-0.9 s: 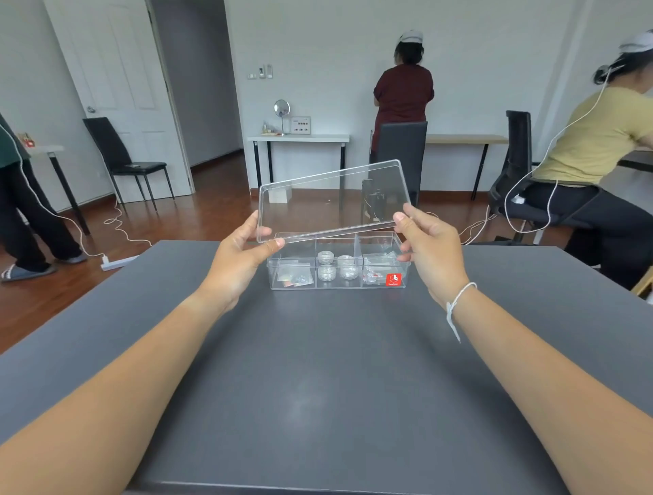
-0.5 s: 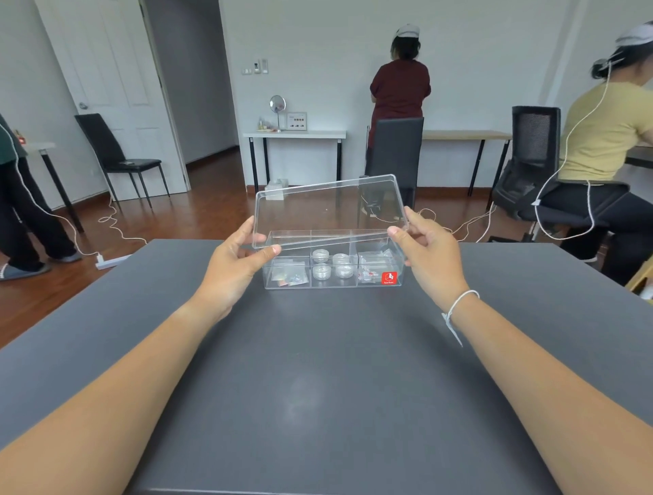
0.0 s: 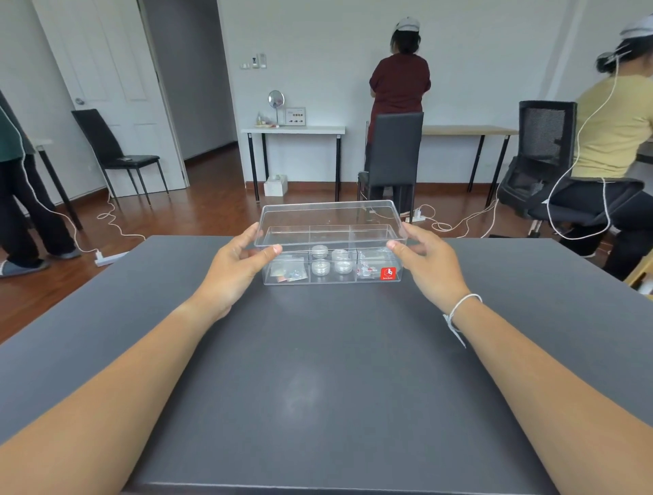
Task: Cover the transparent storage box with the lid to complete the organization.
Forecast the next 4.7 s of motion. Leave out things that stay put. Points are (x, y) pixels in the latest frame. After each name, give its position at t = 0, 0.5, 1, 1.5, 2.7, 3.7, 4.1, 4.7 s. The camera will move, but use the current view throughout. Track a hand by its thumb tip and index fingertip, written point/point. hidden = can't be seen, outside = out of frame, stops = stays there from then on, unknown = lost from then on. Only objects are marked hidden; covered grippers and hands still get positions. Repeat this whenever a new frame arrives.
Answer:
clear plastic lid: (331, 223) (332, 232) (332, 234) stops
left hand: (280, 246)/(262, 219) (282, 246)/(274, 224) (282, 249)/(280, 229) (281, 257)/(282, 238) (282, 262)/(273, 234) (283, 263)/(276, 237) (284, 264)/(276, 237) (289, 262)/(280, 234)
right hand: (390, 239)/(400, 218) (393, 240)/(394, 231) (393, 237)/(396, 229) (392, 245)/(396, 240) (385, 255)/(390, 234) (386, 256)/(391, 237) (387, 257)/(391, 239) (391, 260)/(391, 237)

